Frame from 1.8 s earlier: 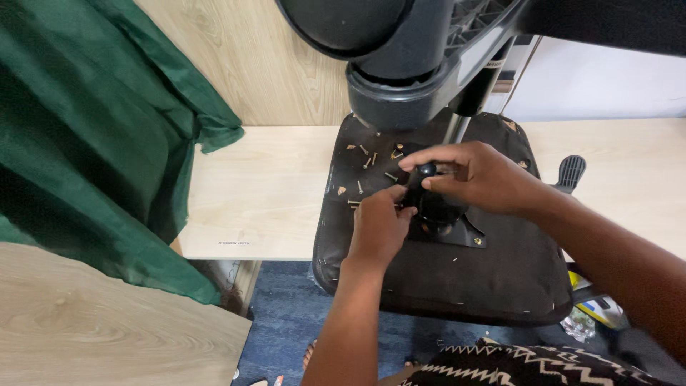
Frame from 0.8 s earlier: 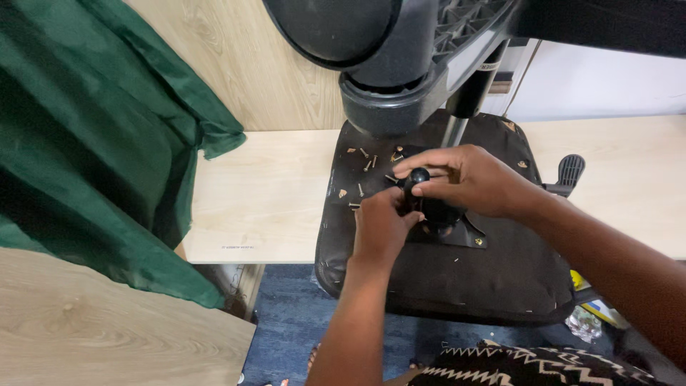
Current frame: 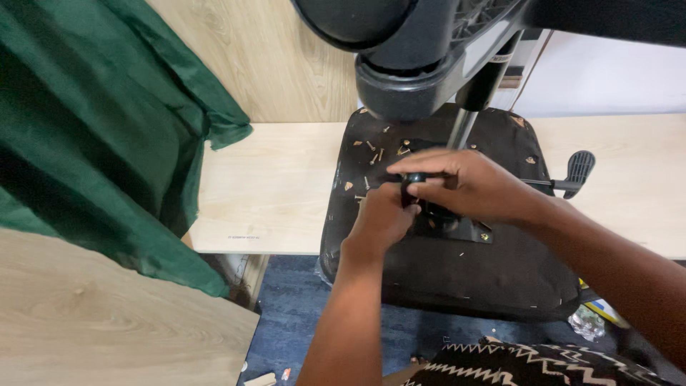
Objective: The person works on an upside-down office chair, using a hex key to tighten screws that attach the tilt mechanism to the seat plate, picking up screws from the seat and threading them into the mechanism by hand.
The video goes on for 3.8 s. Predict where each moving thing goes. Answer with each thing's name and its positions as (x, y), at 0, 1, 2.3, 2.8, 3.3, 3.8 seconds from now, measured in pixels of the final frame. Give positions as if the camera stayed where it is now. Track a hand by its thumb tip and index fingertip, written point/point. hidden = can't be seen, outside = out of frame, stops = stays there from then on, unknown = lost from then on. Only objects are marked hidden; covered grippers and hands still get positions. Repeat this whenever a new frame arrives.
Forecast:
right hand: (411, 193)/(390, 171) (418, 195)/(397, 174) (423, 183)/(404, 160) stops

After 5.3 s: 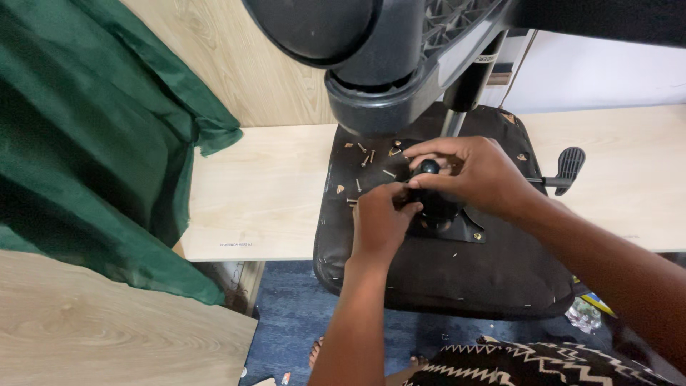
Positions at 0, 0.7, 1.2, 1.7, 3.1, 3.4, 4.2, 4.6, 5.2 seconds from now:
black-handled hex key tool: (422, 179) (408, 180) (409, 186) (405, 182) (403, 188) (406, 187) (408, 184) (410, 188) (405, 183)
left hand: (419, 204)/(412, 189) (414, 205)/(403, 193) (412, 211)/(407, 199) (411, 204)/(409, 192) (410, 206)/(401, 193) (411, 207)/(407, 192) (415, 206)/(402, 199) (416, 206)/(410, 192) (410, 208)/(403, 197)
right hand: (418, 184)/(411, 156) (409, 187)/(402, 163) (411, 198)/(395, 165) (413, 191)/(390, 170) (408, 195)/(390, 176) (409, 193)/(390, 175) (412, 190)/(404, 167) (413, 196)/(396, 178) (407, 188)/(397, 170)

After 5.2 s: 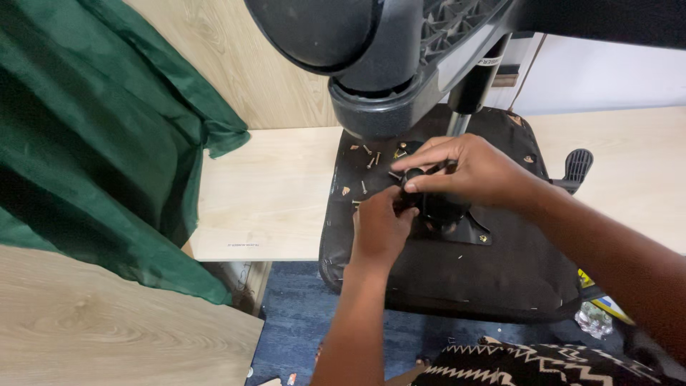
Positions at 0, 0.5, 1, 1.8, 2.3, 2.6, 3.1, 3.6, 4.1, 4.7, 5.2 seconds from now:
left hand: (415, 209)/(409, 198) (422, 206)/(413, 193) (422, 201)/(406, 190) (421, 197)/(412, 180) (415, 196)/(413, 180) (419, 196)/(412, 173) (411, 197)/(412, 176) (411, 202)/(406, 196) stops
right hand: (412, 190)/(402, 171) (419, 191)/(407, 175) (420, 181)/(404, 172) (410, 187)/(395, 176) (426, 180)/(410, 161) (424, 179)/(406, 156) (416, 182)/(399, 161) (416, 184)/(396, 161) (416, 178)/(397, 155) (426, 183)/(397, 161) (421, 189)/(408, 175)

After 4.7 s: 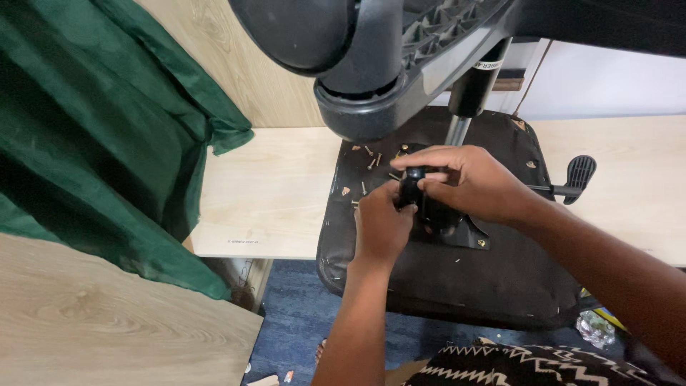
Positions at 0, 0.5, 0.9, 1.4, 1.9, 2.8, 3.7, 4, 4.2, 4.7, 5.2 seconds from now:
left hand: (413, 205)/(409, 193) (422, 208)/(411, 196) (424, 216)/(414, 200) (424, 212)/(416, 190) (425, 214)/(421, 194) (425, 213)/(422, 200) (424, 212)/(412, 196) (421, 205)/(414, 191) (421, 209)/(413, 196) (422, 210)/(406, 196) (423, 211)/(414, 189)
right hand: (425, 185)/(397, 162) (420, 191)/(407, 176) (427, 198)/(412, 180) (418, 203)/(403, 181) (414, 199)/(410, 180) (409, 204)/(400, 180) (414, 184)/(414, 164) (413, 182)/(411, 161) (417, 176)/(413, 158) (416, 180)/(420, 165) (409, 184)/(407, 172)

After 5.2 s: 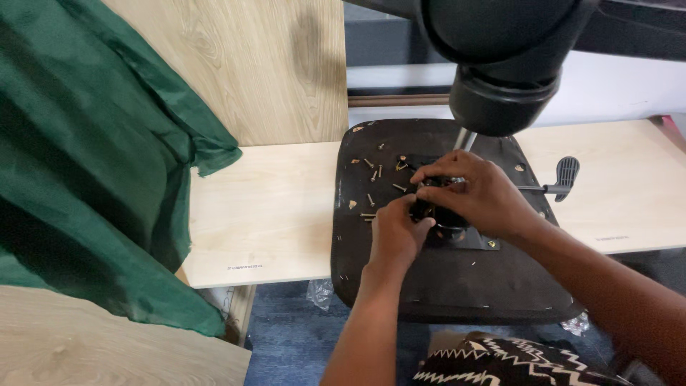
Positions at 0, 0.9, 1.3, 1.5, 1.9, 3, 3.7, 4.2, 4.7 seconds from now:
right hand: (425, 194)/(420, 182) (426, 199)/(420, 184) (432, 194)/(425, 177) (433, 192)/(422, 170) (430, 202)/(418, 180) (426, 200)/(415, 168) (421, 198)/(407, 173) (415, 207)/(400, 183) (423, 200)/(414, 187)

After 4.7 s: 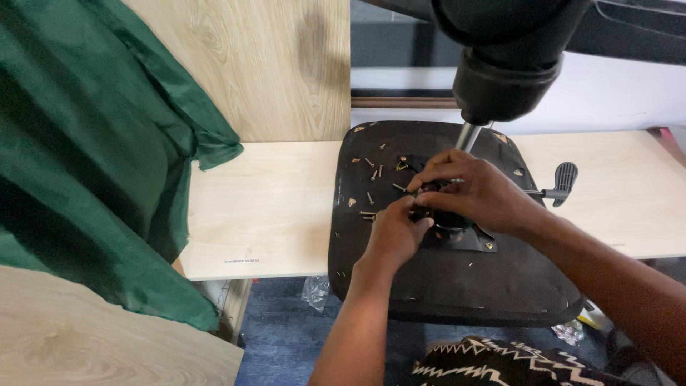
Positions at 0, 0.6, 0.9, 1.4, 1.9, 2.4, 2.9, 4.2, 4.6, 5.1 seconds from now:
right hand: (423, 200)/(413, 187) (427, 191)/(414, 165) (424, 190)/(417, 172) (427, 191)/(417, 175) (427, 190)/(412, 162) (422, 197)/(405, 171) (430, 193)/(415, 173) (430, 189)/(416, 167) (430, 193)/(422, 172) (431, 192)/(422, 176)

